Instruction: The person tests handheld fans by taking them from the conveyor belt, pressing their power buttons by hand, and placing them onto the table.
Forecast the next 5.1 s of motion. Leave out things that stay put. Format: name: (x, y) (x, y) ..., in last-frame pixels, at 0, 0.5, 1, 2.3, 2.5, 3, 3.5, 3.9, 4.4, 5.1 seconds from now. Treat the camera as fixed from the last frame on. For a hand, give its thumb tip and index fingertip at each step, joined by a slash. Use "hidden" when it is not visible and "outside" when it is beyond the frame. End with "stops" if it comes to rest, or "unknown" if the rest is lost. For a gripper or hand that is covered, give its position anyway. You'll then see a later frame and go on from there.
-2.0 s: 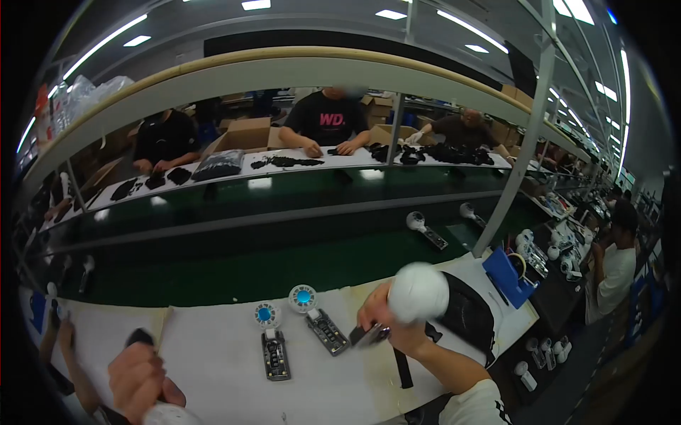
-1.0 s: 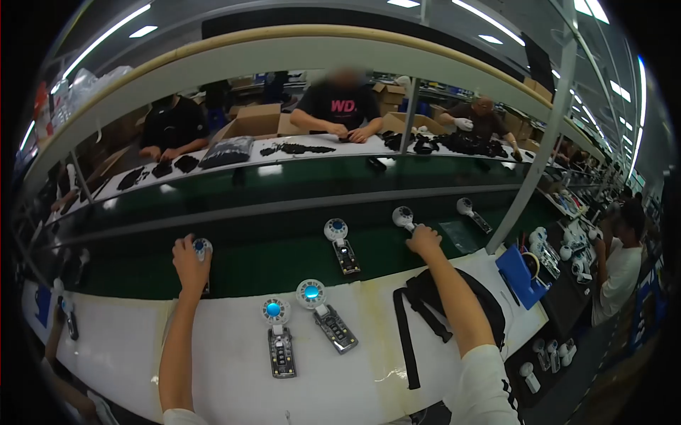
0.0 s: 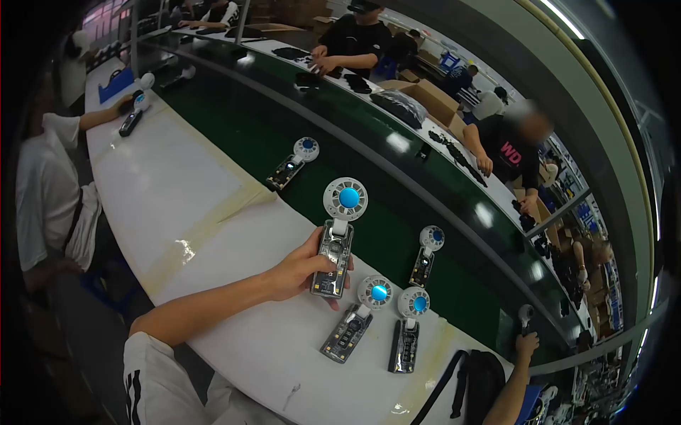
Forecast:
white handheld fan with blue center: (337, 236) (383, 270) (475, 331) (474, 338) (475, 338) (473, 337) (471, 336) stops
white handheld fan with blue center: (526, 324) (507, 305) (472, 333) stops
left hand: (334, 270)/(344, 233) (346, 287)/(355, 252) (407, 342)/(421, 305) (414, 349)/(425, 318) stops
right hand: (511, 332)/(525, 330) (505, 310)/(500, 316) (451, 347)/(449, 334) (446, 348)/(451, 331) stops

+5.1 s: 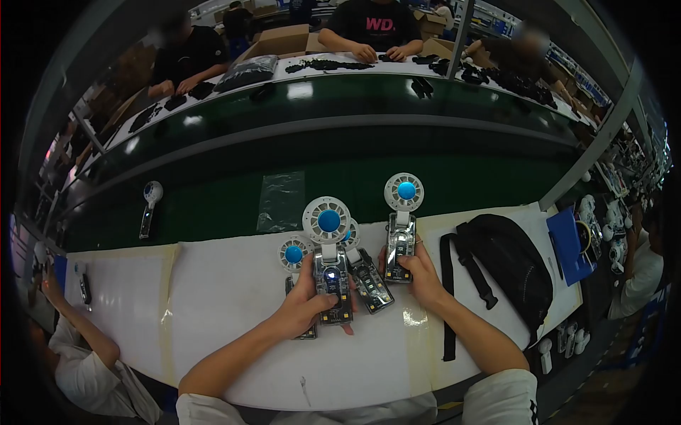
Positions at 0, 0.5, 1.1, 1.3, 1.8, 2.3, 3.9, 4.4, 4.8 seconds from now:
white handheld fan with blue center: (330, 259) (329, 260) (329, 259) (330, 260) (325, 258) (326, 258) (149, 325) (242, 190) (173, 222)
white handheld fan with blue center: (402, 226) (401, 226) (400, 225) (399, 225) (400, 224) (400, 224) outside (393, 187) (317, 209)
left hand: (335, 302)/(329, 248) (334, 302)/(325, 248) (334, 300)/(323, 247) (335, 301)/(323, 246) (332, 305)/(323, 244) (332, 307)/(326, 246) (178, 319)/(166, 308) (258, 190)/(236, 178) outside/(331, 418)
right hand: (399, 260)/(394, 237) (399, 259)/(393, 234) (399, 258)/(394, 233) (399, 258)/(393, 233) (401, 265)/(393, 233) (401, 266)/(394, 232) (446, 314)/(450, 288) (386, 178)/(406, 174) (366, 255)/(375, 232)

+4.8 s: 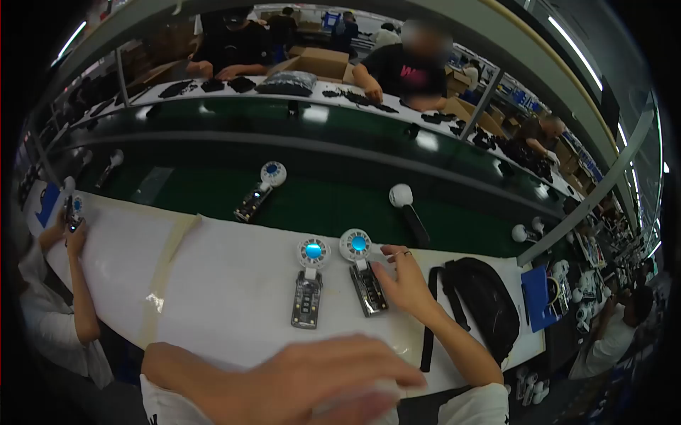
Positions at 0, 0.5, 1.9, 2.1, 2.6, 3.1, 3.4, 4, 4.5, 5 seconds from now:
white handheld fan with blue center: (310, 282) (310, 282) (310, 282) (310, 282) (340, 269) (331, 254) stops
white handheld fan with blue center: (363, 272) (364, 271) (396, 262) (399, 259) (403, 260) (406, 260) (405, 261) (401, 260) stops
left hand: (382, 346)/(400, 334) (448, 373)/(452, 350) (355, 396)/(355, 373) (322, 299)/(292, 272) (344, 296)/(331, 274) (333, 284)/(336, 259) stops
right hand: (378, 265)/(387, 249) (379, 274)/(380, 266) (390, 281)/(397, 271) (399, 280)/(399, 264) (405, 287)/(406, 262) (408, 287)/(408, 263) (406, 287)/(405, 263) (402, 285)/(402, 262) stops

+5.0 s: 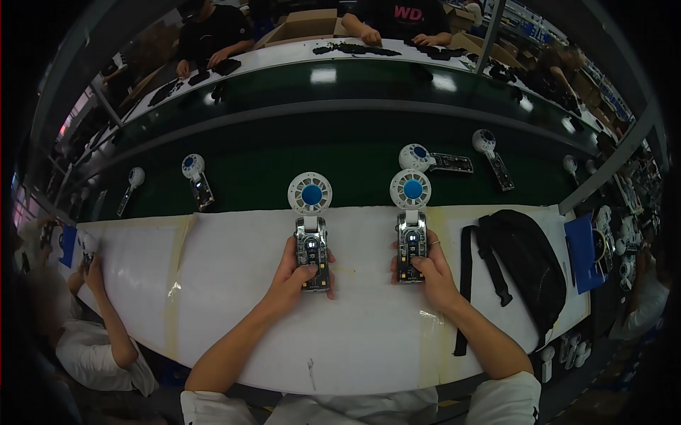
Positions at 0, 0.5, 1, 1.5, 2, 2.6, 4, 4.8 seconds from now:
white handheld fan with blue center: (311, 231) (315, 225) (314, 225) (316, 224) (312, 225) (309, 226) outside (348, 169)
white handheld fan with blue center: (411, 225) (414, 221) (413, 221) (414, 220) (413, 221) (412, 222) (611, 312) (461, 166)
left hand: (316, 270)/(315, 234) (318, 266)/(319, 229) (319, 264)/(319, 230) (320, 263)/(319, 228) (316, 272)/(317, 231) (314, 271)/(314, 231) outside (351, 149)/(321, 154)
right hand: (414, 259)/(413, 227) (416, 255)/(415, 224) (417, 258)/(415, 224) (418, 256)/(416, 224) (418, 262)/(416, 224) (417, 260)/(415, 224) (595, 278)/(591, 275) (386, 160)/(409, 134)

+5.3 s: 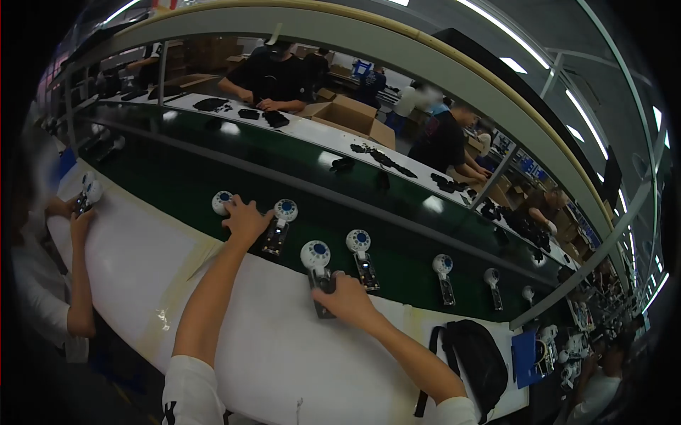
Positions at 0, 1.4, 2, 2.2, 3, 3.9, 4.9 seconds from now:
white handheld fan with blue center: (234, 211) (361, 331) stops
white handheld fan with blue center: (319, 277) (395, 328) stops
white handheld fan with blue center: (444, 278) (435, 299) stops
white handheld fan with blue center: (494, 288) (494, 288) (472, 290) (455, 312) stops
left hand: (266, 215)/(250, 206) (430, 307)/(420, 300) (421, 319)/(418, 303) (419, 324)/(417, 306) stops
right hand: (315, 290)/(334, 287) (455, 297)/(458, 289) (459, 298)/(456, 298) (449, 330)/(439, 321) (441, 336)/(437, 318) stops

